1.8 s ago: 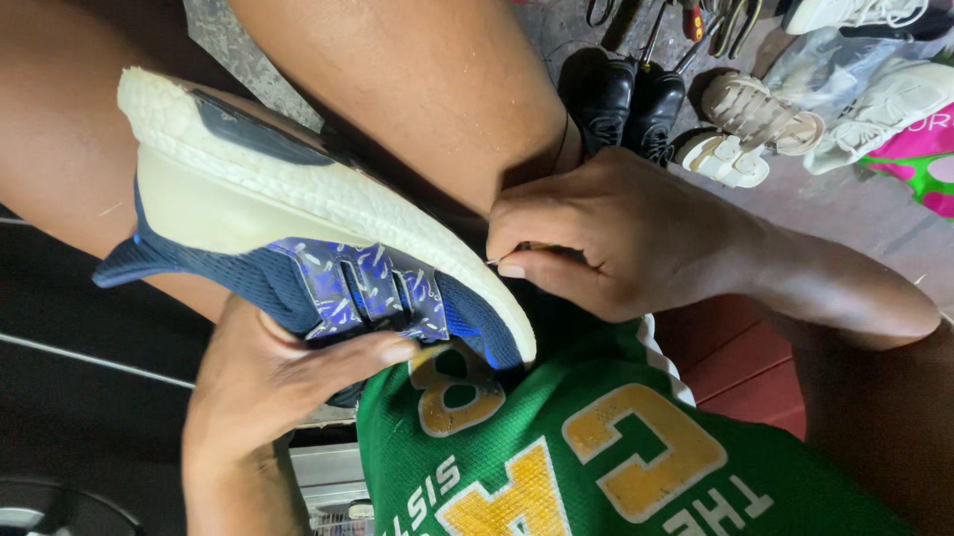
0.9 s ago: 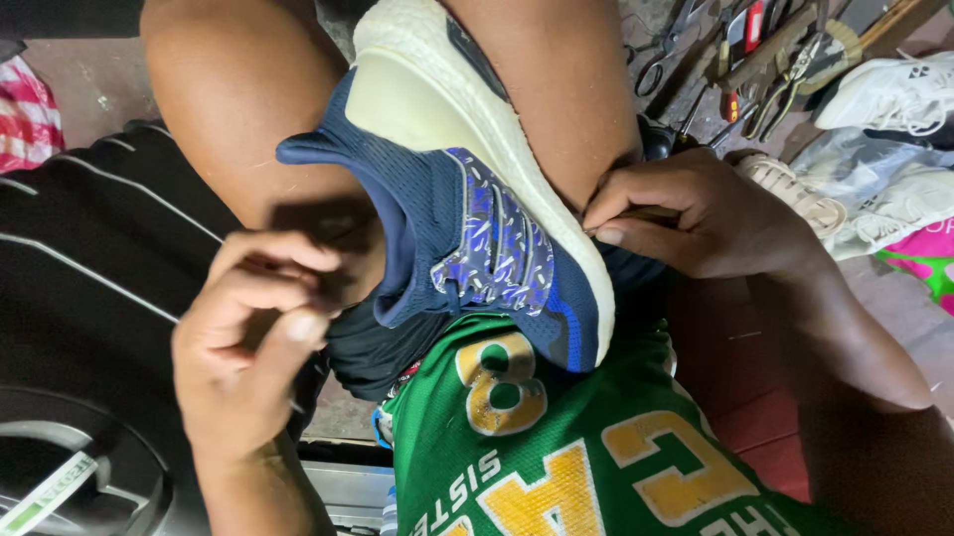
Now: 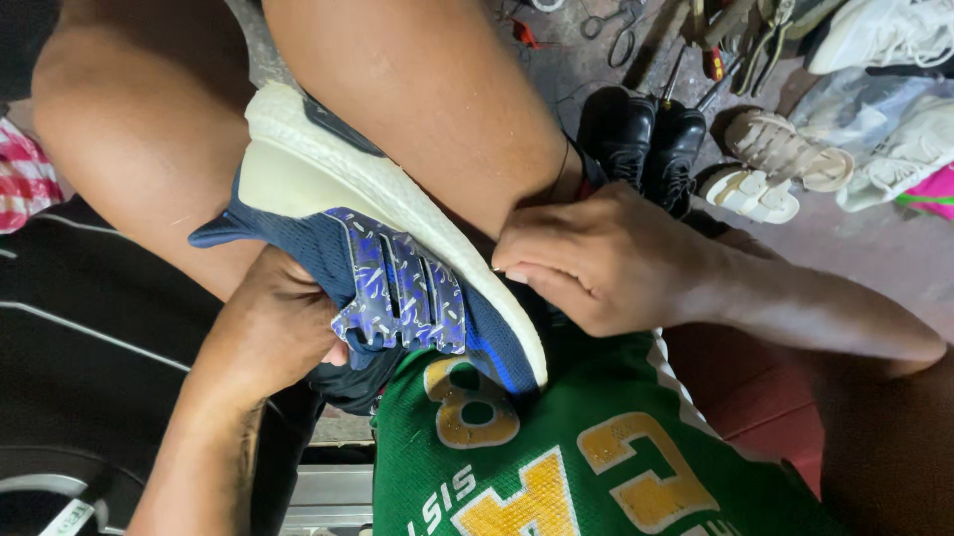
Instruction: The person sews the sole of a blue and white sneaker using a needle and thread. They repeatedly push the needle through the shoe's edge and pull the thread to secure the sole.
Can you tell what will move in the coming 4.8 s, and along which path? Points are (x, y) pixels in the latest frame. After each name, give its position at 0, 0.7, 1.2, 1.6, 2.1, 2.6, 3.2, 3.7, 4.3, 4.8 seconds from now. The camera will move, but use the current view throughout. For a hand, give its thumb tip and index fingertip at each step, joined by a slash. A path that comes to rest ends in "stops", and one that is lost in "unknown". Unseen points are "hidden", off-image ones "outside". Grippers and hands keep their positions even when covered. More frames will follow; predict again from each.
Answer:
blue and white sneaker: (376, 250) (369, 247) (368, 239) (365, 243) (378, 228) (383, 233) (363, 250) (378, 226) (374, 240) (364, 249)
sewing awl with wooden handle: (504, 272) hidden hidden hidden hidden hidden hidden (591, 246) (552, 249) (560, 266)
black sewing thread: (563, 164) (557, 167) (558, 159) (564, 161) (555, 194) (549, 216) (555, 234) (539, 238) (518, 244) (533, 265)
left hand: (369, 300)/(387, 303) (389, 293)/(386, 298) (380, 303)/(376, 292) (370, 318)/(382, 313) (369, 305)/(392, 309) (365, 306)/(381, 307) (547, 279)/(527, 244) (509, 259)/(516, 190) (559, 316)/(515, 138) (555, 320)/(503, 131)
right hand: (513, 272)/(509, 267) (518, 288)/(501, 265) (538, 261)/(519, 247) (511, 282)/(560, 247) (521, 264)/(582, 234) (591, 211)/(680, 193) (582, 245)/(676, 230) (556, 303)/(530, 232) (527, 262)/(526, 252) unknown

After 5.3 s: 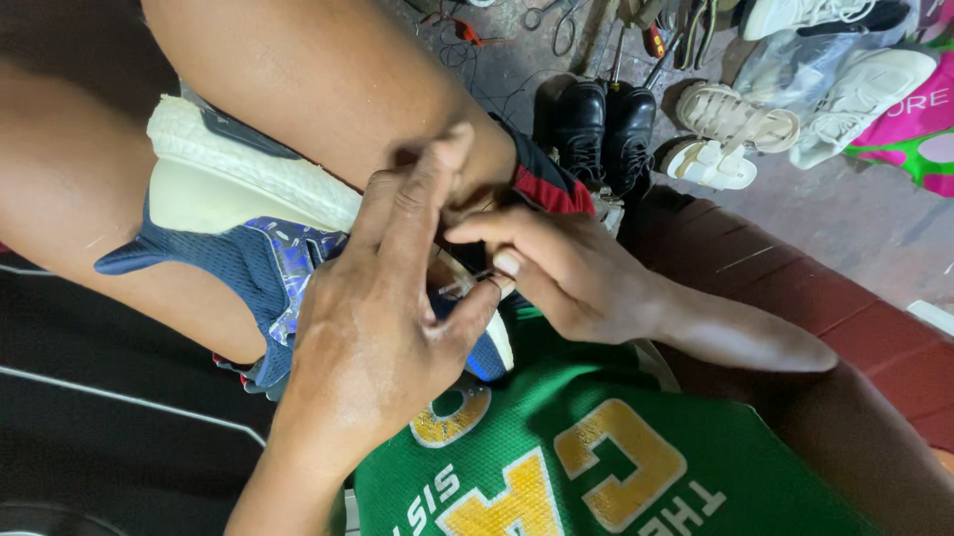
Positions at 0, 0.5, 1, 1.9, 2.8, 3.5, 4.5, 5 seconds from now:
blue and white sneaker: (303, 241) (304, 244) (314, 245) (306, 273) (366, 265) (358, 299) (331, 275) (288, 309)
sewing awl with wooden handle: (499, 272) (507, 255) (487, 258) (536, 256) (477, 220) hidden (482, 221) (539, 181)
black sewing thread: (480, 277) (473, 227) (227, 308) (473, 260) hidden hidden (450, 240) (450, 240)
left hand: (491, 287)/(445, 130) (241, 312)/(232, 302) (187, 324)/(174, 371) (296, 331)/(289, 327) (327, 329)/(323, 315) (298, 347)/(290, 343) (321, 330)/(303, 313) (302, 385)/(278, 314)
right hand: (504, 247)/(472, 217) (473, 306)/(451, 222) (437, 316)/(419, 233) (504, 325)/(482, 192) (463, 287)/(447, 221) (510, 274)/(511, 264) (451, 250)/(475, 273) (546, 204)/(510, 200)

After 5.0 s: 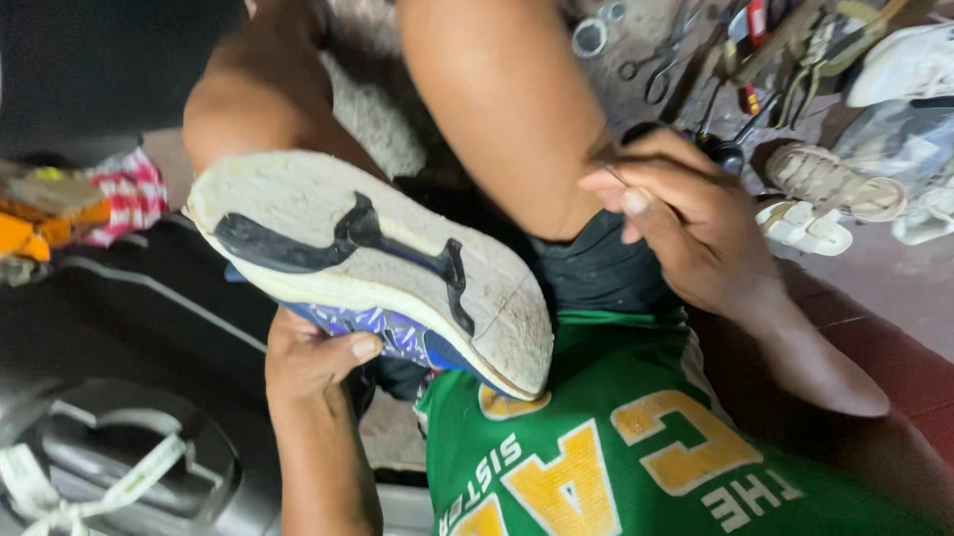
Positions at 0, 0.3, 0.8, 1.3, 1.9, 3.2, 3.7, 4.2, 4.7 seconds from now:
blue and white sneaker: (373, 271) (367, 281) (362, 279) (405, 266) (411, 244) (428, 240) (429, 229) (419, 229) (454, 234)
sewing awl with wooden handle: (623, 185) (508, 345) (487, 341) (521, 279) (520, 277) (523, 256) (545, 245) (568, 234) (584, 232)
left hand: (373, 340)/(362, 275) (370, 358)/(363, 285) (383, 359)/(370, 278) (443, 323)/(438, 280) (447, 301)/(443, 257) (446, 284)/(451, 272) (452, 271)/(455, 261) (333, 289)/(345, 283) (337, 294)/(312, 243)
right hand: (628, 204)/(592, 199) (551, 339)/(514, 326) (532, 338)/(484, 326) (556, 283)/(521, 270) (552, 273)/(529, 264) (548, 254)/(526, 248) (526, 246)/(527, 249) (545, 246)/(538, 246) (560, 251)/(550, 249)

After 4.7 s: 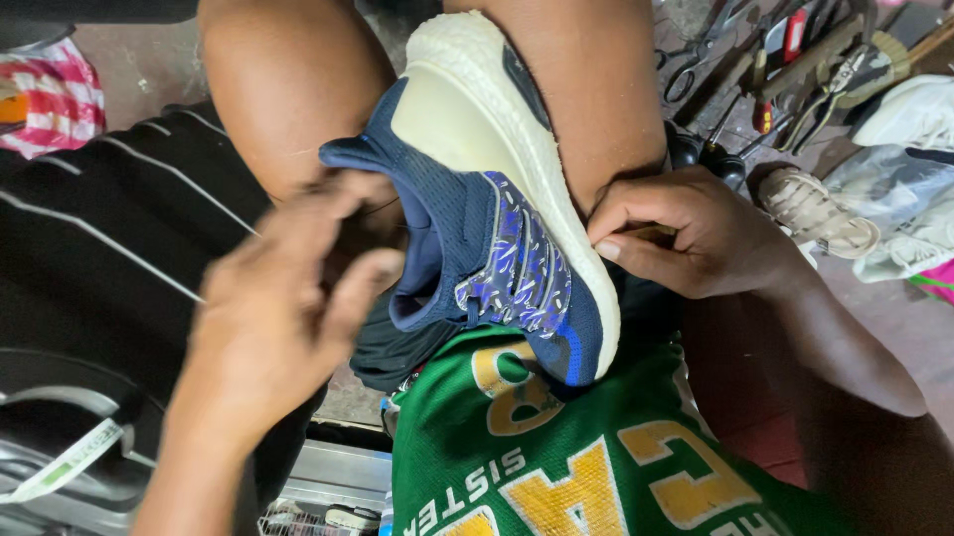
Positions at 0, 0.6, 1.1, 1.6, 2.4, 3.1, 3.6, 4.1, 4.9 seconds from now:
blue and white sneaker: (492, 208) (475, 202) (462, 202) (451, 199) (446, 199) (466, 202) (460, 194) stops
sewing awl with wooden handle: (638, 232) (640, 232) (609, 239) hidden hidden (595, 237) (586, 231) stops
black sewing thread: hidden (373, 266) (651, 157) (639, 160) (628, 156) (638, 151) (646, 148) hidden hidden
left hand: (364, 259)/(346, 196) (298, 226)/(323, 241) (430, 247)/(431, 278) (452, 256)/(453, 266) (445, 269)/(436, 275) (455, 266)/(463, 284) (444, 262)/(444, 279) (440, 266)/(441, 286) (432, 263)/(440, 277)
right hand: (607, 248)/(595, 244) (605, 251)/(593, 243) (593, 252)/(581, 244) (582, 264)/(575, 259) (596, 248)/(583, 230) (582, 266)/(651, 240) (600, 249)/(615, 224) (569, 267)/(619, 237) (637, 231)/(587, 206)

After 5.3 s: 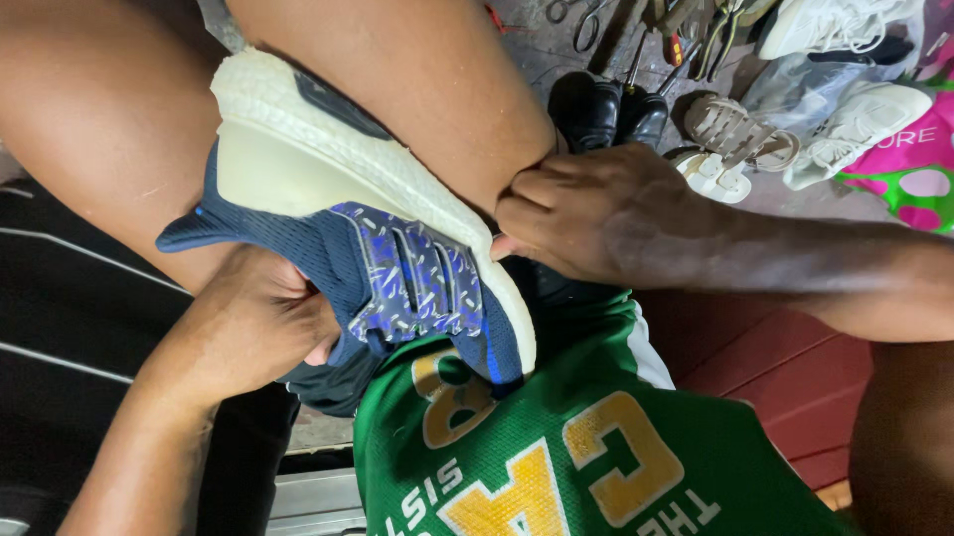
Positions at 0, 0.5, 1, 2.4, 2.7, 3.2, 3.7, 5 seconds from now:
blue and white sneaker: (362, 223) (351, 231) (371, 220) (372, 224) (379, 215) (375, 223) (365, 260) (357, 238)
sewing awl with wooden handle: hidden hidden hidden (623, 207) (615, 198) (602, 182) (595, 210) (562, 247)
black sewing thread: hidden (518, 212) (513, 233) (556, 224) (557, 233) (550, 238) (549, 265) (507, 294)
left hand: (356, 303)/(361, 323) (349, 301)/(355, 312) (423, 318)/(404, 299) (533, 230)/(527, 210) (536, 240)/(531, 220) (539, 260)/(537, 242) (537, 289)/(529, 277) (459, 321)/(449, 276)
right hand: (502, 259)/(532, 221) (559, 209)/(609, 180) (568, 251)/(604, 231) (568, 222)/(580, 217) (583, 229)/(586, 237) (574, 221)/(579, 229) (567, 241)/(575, 248) (527, 261)/(523, 267)

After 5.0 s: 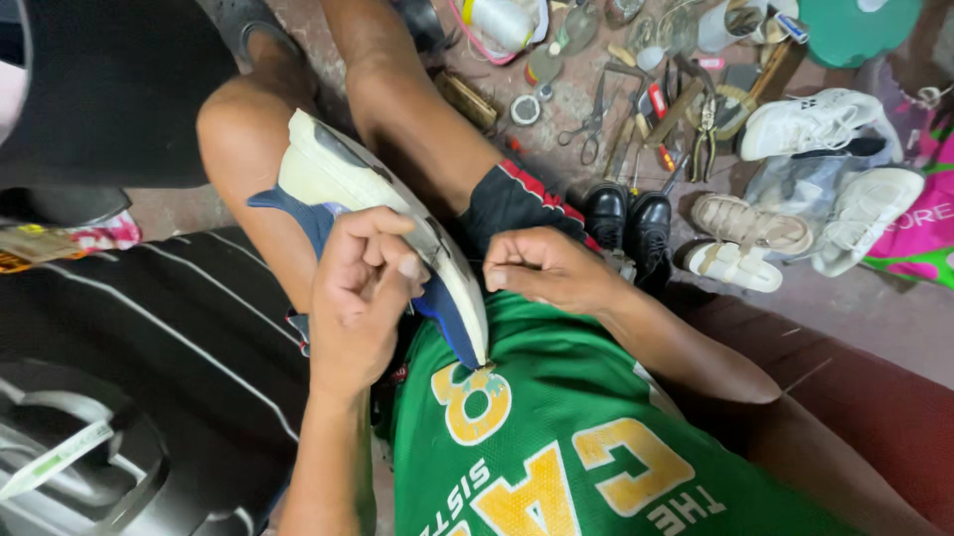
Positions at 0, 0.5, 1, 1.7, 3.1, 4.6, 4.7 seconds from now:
blue and white sneaker: (358, 208) (406, 247) (410, 264) (386, 267) (412, 276) (402, 272) (407, 268)
sewing awl with wooden handle: (522, 266) (517, 277) hidden hidden (479, 262) (507, 251) hidden
black sewing thread: (465, 280) (465, 302) (453, 288) hidden hidden (317, 266) (322, 263)
left hand: (413, 264)/(408, 232) (469, 315)/(435, 232) (474, 327)/(422, 220) (472, 309)/(434, 209) (393, 302)/(390, 302) (402, 299)/(403, 290) (404, 300)/(401, 294)
right hand: (493, 274)/(494, 284) (479, 298)/(480, 293) (477, 256)/(485, 249) (788, 128)/(782, 124) (446, 304)/(433, 247) (493, 268)/(473, 215) (472, 243)/(454, 198)

